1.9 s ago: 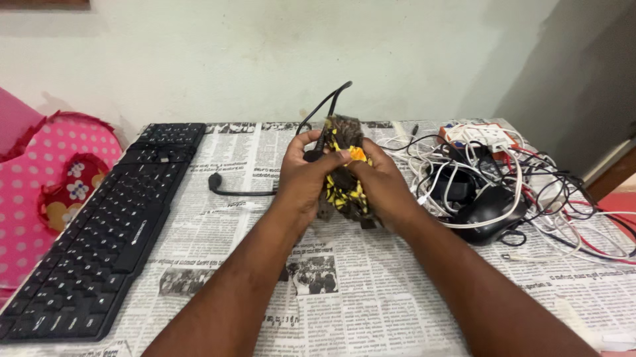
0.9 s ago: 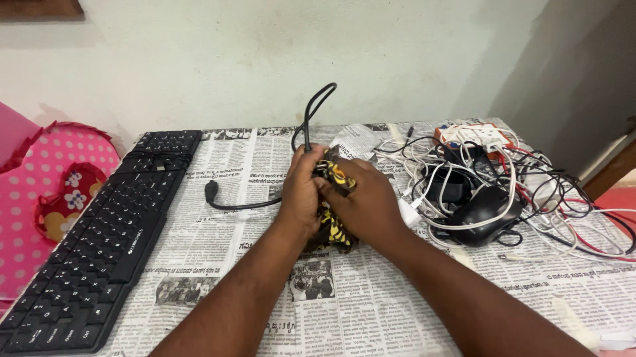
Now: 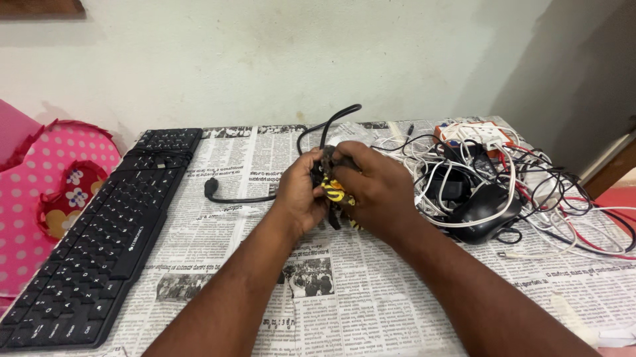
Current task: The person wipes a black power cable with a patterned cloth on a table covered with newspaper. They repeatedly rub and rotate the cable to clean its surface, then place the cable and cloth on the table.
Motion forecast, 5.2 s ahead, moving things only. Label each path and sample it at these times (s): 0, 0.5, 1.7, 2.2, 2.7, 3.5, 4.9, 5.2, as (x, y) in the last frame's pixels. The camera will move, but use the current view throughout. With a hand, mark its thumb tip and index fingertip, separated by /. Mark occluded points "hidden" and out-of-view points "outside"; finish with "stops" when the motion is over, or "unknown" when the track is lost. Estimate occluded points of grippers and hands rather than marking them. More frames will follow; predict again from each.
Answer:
black power cable: (325, 132) (305, 133) (320, 131) (320, 133) (302, 127) (321, 129) (258, 115) (274, 122)
brown and yellow patterned cloth: (336, 188) (353, 182) (333, 193) (331, 192) (317, 182) (338, 190) (313, 179) (327, 158)
left hand: (319, 150)/(331, 154) (307, 142)/(318, 143) (321, 154)/(331, 152) (320, 153)/(330, 159) (304, 151)/(324, 149) (311, 139)/(342, 140) (271, 130)/(285, 131) (283, 122)/(297, 128)
right hand: (332, 189)/(337, 175) (358, 143)/(353, 148) (338, 192)/(340, 187) (340, 191)/(333, 181) (321, 198)/(311, 163) (333, 162)/(332, 157) (320, 198)/(315, 168) (311, 182)/(344, 133)

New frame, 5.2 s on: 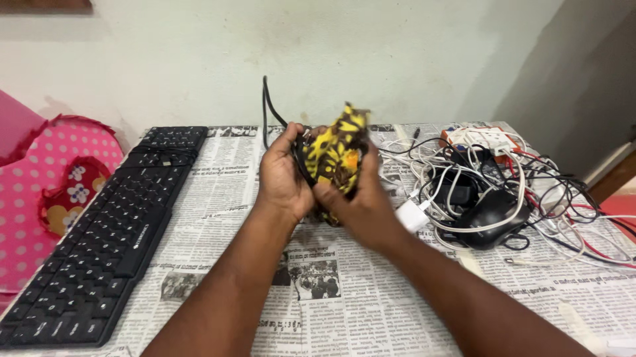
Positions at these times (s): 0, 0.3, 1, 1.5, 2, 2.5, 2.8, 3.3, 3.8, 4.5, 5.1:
black power cable: (281, 121) (262, 132) (257, 129) (306, 117) (262, 121) (277, 121) (287, 118) (284, 126) (265, 118) (286, 126) (291, 126)
brown and yellow patterned cloth: (336, 159) (317, 195) (303, 190) (342, 163) (325, 186) (300, 186) (324, 172) (321, 194) (307, 179) (336, 170) (336, 175)
left hand: (290, 121)/(305, 127) (244, 116)/(257, 121) (252, 121)/(265, 125) (329, 150)/(342, 147) (259, 118)/(283, 138) (277, 133)/(297, 149) (293, 140)/(320, 147) (291, 132)/(304, 147) (277, 133)/(303, 135) (298, 151)/(320, 149) (296, 142)/(311, 153)
right hand: (319, 183)/(353, 134) (296, 223)/(299, 215) (310, 222)/(305, 212) (337, 183)/(333, 181) (327, 184)/(327, 164) (319, 219)/(314, 207) (321, 200)/(331, 154) (319, 216)/(333, 192) (317, 223)/(313, 187) (324, 190)/(350, 137) (315, 192)/(326, 151)

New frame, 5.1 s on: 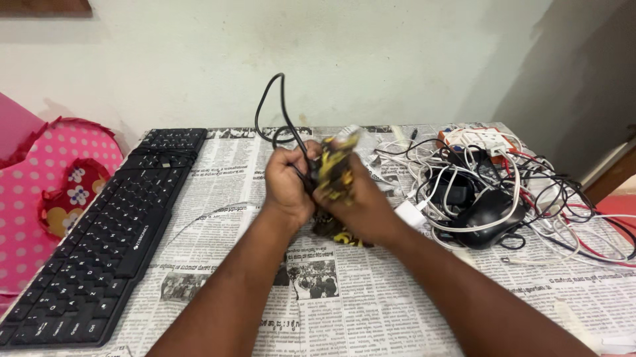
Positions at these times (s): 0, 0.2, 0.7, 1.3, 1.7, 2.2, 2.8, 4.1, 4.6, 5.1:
black power cable: (291, 129) (297, 130) (294, 131) (297, 132) (296, 130) (305, 129) (304, 128) (306, 132) (316, 114) (305, 134)
brown and yellow patterned cloth: (336, 177) (320, 186) (350, 175) (335, 190) (329, 189) (351, 189) (336, 188) (346, 188) (296, 193) (376, 155)
left hand: (296, 144)/(311, 156) (302, 149)/(310, 152) (323, 153)/(325, 147) (320, 153)/(331, 157) (319, 152)/(332, 152) (323, 163)/(325, 158) (313, 150)/(333, 149) (322, 160)/(331, 163) (290, 142)/(332, 152) (299, 142)/(325, 163)
right hand: (315, 194)/(325, 153) (332, 203)/(327, 168) (350, 167)/(358, 135) (337, 187)/(346, 170) (346, 194)/(333, 162) (353, 185)/(352, 171) (343, 195)/(338, 170) (342, 184)/(345, 164) (310, 220)/(303, 166) (365, 150)/(386, 118)

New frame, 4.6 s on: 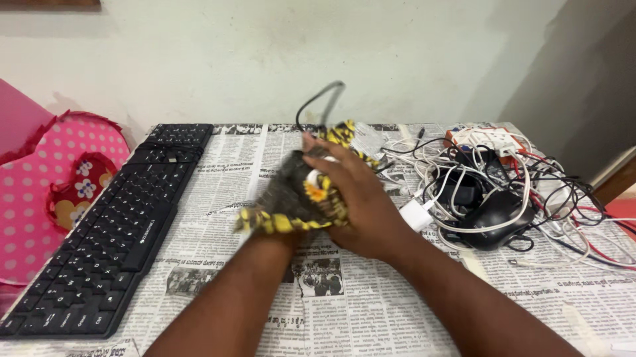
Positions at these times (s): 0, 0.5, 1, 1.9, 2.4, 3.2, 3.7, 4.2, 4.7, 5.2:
black power cable: (324, 111) (312, 131) (335, 115) (305, 134) (326, 144) (403, 103) (337, 123) (335, 115) (348, 126) (356, 118)
brown and yellow patterned cloth: (303, 190) (385, 153) (328, 183) (406, 140) (404, 143) (349, 153) (368, 154) (351, 166) (342, 170) (335, 166)
left hand: (298, 138)/(340, 150) (306, 138)/(332, 160) (337, 144)/(345, 145) (317, 156)/(293, 135) (314, 172)/(302, 166) (327, 169)/(325, 160) (321, 154)/(322, 149) (311, 150)/(311, 127) (304, 165)/(303, 162) (296, 173)/(307, 155)
right hand: (317, 218)/(311, 163) (374, 147)/(396, 115) (328, 184)/(343, 138) (423, 134)/(446, 114) (418, 135)/(444, 113) (363, 184)/(356, 155) (374, 162)/(380, 139) (361, 178)/(362, 145) (354, 179)/(351, 148) (352, 195)/(342, 157)

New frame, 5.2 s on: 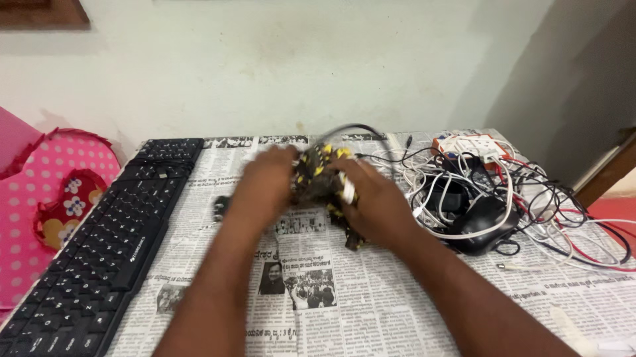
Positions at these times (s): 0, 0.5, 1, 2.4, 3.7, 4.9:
black power cable: (343, 129) (311, 133) (313, 155) (301, 124) (321, 128) (282, 123)
brown and yellow patterned cloth: (323, 177) (374, 150) (355, 165) (370, 133) (355, 178) (318, 187)
left hand: (286, 184)/(296, 166) (286, 167)/(291, 148) (286, 153)/(287, 149) (276, 134)/(284, 131) (298, 161)/(308, 126) (286, 150)/(283, 146)
right hand: (341, 204)/(330, 167) (381, 164)/(384, 133) (368, 164)/(372, 135) (363, 163)/(384, 129) (362, 180)/(360, 149) (306, 224)/(301, 192)

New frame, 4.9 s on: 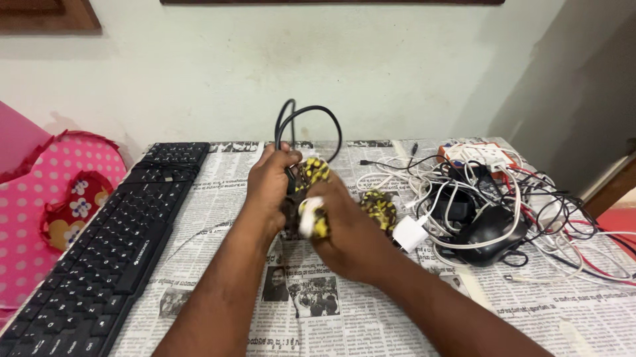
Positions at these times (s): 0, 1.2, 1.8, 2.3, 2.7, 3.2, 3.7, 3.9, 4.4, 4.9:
black power cable: (288, 129) (300, 142) (312, 146) (324, 149) (335, 157) (308, 148) (317, 149) (322, 151) (308, 148) (307, 146)
brown and yellow patterned cloth: (323, 193) (349, 194) (345, 196) (356, 202) (343, 208) (343, 195) (344, 206) (336, 209) (363, 198) (356, 212)
left hand: (291, 156)/(289, 153) (315, 160)/(315, 156) (326, 165)/(326, 161) (325, 167)/(338, 155) (330, 173)/(342, 168) (304, 156)/(326, 147) (319, 166)/(331, 157) (324, 172)/(337, 164) (306, 161)/(321, 150) (307, 166)/(318, 151)
right hand: (310, 231)/(306, 199) (337, 184)/(350, 187) (324, 212)/(343, 192) (334, 204)/(342, 187) (340, 223)/(341, 190) (326, 211)/(329, 187) (332, 216)/(336, 185) (337, 216)/(336, 199) (353, 182)/(358, 182) (342, 212)/(337, 185)

